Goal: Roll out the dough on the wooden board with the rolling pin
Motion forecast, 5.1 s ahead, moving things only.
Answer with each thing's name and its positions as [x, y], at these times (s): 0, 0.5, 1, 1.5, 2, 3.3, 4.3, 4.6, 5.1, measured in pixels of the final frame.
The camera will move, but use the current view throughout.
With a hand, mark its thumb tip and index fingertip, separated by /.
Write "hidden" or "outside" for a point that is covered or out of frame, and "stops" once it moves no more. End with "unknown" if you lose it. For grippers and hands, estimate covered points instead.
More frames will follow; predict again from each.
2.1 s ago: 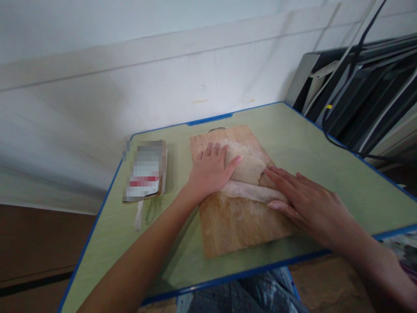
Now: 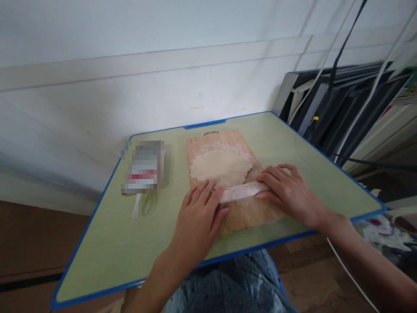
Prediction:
wooden rolling pin: [237, 192] [231, 176] [230, 179] [231, 180] [232, 181] [233, 181] [234, 183] [232, 179] [233, 179]
left hand: [224, 207]/[224, 188] [216, 199]/[220, 180] [217, 195]/[215, 185] [221, 193]/[216, 195] [221, 191]/[215, 194] [230, 193]/[216, 190] [230, 195]/[217, 188] [229, 192]/[217, 194] [230, 192]/[217, 193]
right hand: [257, 190]/[256, 184] [232, 156]/[224, 148] [234, 148]/[230, 140] [232, 149]/[229, 139] [237, 151]/[234, 140] [237, 151]/[235, 141] [247, 154]/[243, 142] [229, 147]/[228, 136] [229, 147]/[228, 136]

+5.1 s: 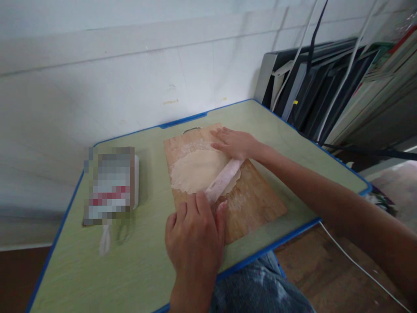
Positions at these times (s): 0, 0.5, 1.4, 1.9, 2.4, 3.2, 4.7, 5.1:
wooden rolling pin: [222, 182] [222, 183] [224, 187] [224, 188] [221, 187] [223, 191] [217, 186] [215, 178]
left hand: [219, 201]/[205, 203] [220, 202]/[205, 201] [221, 203]/[205, 203] [221, 204]/[207, 207] [219, 203]/[206, 206] [222, 204]/[207, 203] [216, 199]/[196, 175] [213, 186]/[194, 161]
right hand: [213, 145]/[211, 133] [220, 149]/[216, 137] [232, 153]/[227, 141] [225, 153]/[221, 142] [218, 151]/[215, 141] [233, 159]/[226, 148] [218, 158]/[212, 143] [219, 157]/[213, 148]

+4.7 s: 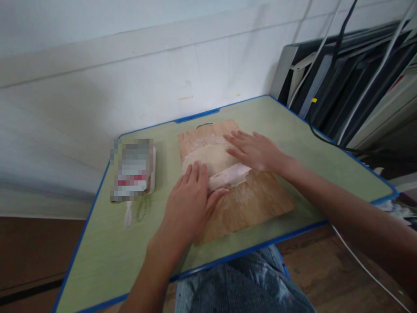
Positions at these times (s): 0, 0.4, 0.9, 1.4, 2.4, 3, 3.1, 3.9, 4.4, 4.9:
wooden rolling pin: [225, 178] [224, 171] [228, 173] [227, 180] [231, 184] [229, 186] [230, 186] [234, 197] stops
flat sheet of dough: [214, 164] [214, 164] [214, 164] [214, 164] [214, 164] [216, 167] [217, 164] [227, 117] [220, 165] [220, 163]
left hand: [224, 190]/[207, 167] [222, 177]/[205, 153] [221, 176]/[211, 154] [228, 189]/[218, 164] [238, 201]/[223, 169] [226, 148]/[220, 144] [230, 147]/[221, 147] [221, 113]/[219, 109] [212, 173]/[213, 159] [237, 174]/[230, 151]
right hand: [228, 151]/[223, 138] [229, 151]/[223, 142] [228, 153]/[223, 141] [231, 162]/[227, 145] [235, 167]/[230, 149] [248, 185]/[248, 184] [249, 185]/[248, 184] [246, 199]/[245, 187] stops

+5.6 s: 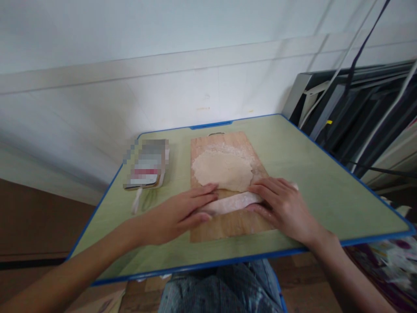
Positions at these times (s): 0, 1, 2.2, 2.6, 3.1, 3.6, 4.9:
wooden rolling pin: [236, 203] [233, 177] [233, 181] [237, 187] [237, 191] [235, 194] [232, 183]
left hand: [211, 214]/[219, 195] [223, 165]/[222, 152] [222, 167]/[220, 155] [220, 175]/[220, 164] [221, 178]/[219, 167] [220, 181]/[219, 169] [223, 167]/[220, 160]
right hand: [248, 207]/[248, 195] [258, 184]/[255, 166] [254, 186]/[255, 167] [254, 195]/[259, 169] [253, 192]/[260, 170] [252, 198]/[257, 174] [248, 176]/[251, 166]

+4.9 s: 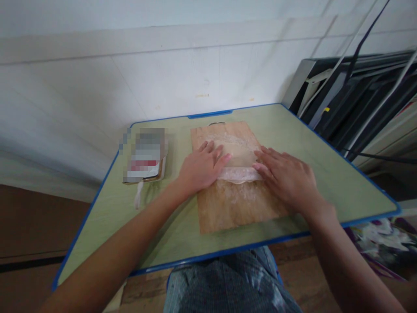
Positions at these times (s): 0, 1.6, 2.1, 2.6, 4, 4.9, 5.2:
wooden rolling pin: [237, 174] [238, 163] [237, 162] [238, 166] [228, 178] stops
left hand: [229, 157]/[223, 151] [220, 136]/[216, 141] [218, 141]/[214, 148] unknown
right hand: [255, 166]/[256, 156] [253, 150]/[249, 155] [251, 150]/[246, 148] [248, 156]/[245, 149] [243, 166]/[239, 165] [244, 170]/[245, 171] [248, 172]/[257, 173]

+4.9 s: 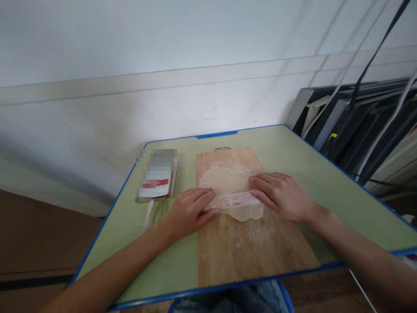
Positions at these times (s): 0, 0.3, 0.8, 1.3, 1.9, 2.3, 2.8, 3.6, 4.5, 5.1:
wooden rolling pin: [235, 200] [235, 200] [241, 196] [237, 196] [242, 197] [240, 197] [241, 206] [242, 201] [240, 193] [241, 196]
left hand: [220, 210]/[217, 197] [220, 213]/[213, 202] [221, 208]/[211, 210] [219, 208]/[209, 209] [217, 211]/[207, 214] [232, 201]/[223, 178] [238, 208]/[234, 181] [230, 192]/[226, 176] [228, 173]/[224, 166] [228, 178]/[227, 172]
right hand: [252, 191]/[253, 191] [256, 193]/[266, 193] [264, 180]/[274, 186] [262, 174]/[271, 188] [268, 176]/[276, 190] [250, 184]/[239, 172] [253, 199]/[241, 178] [252, 179]/[246, 164] [247, 170]/[244, 160] [247, 172]/[245, 161]

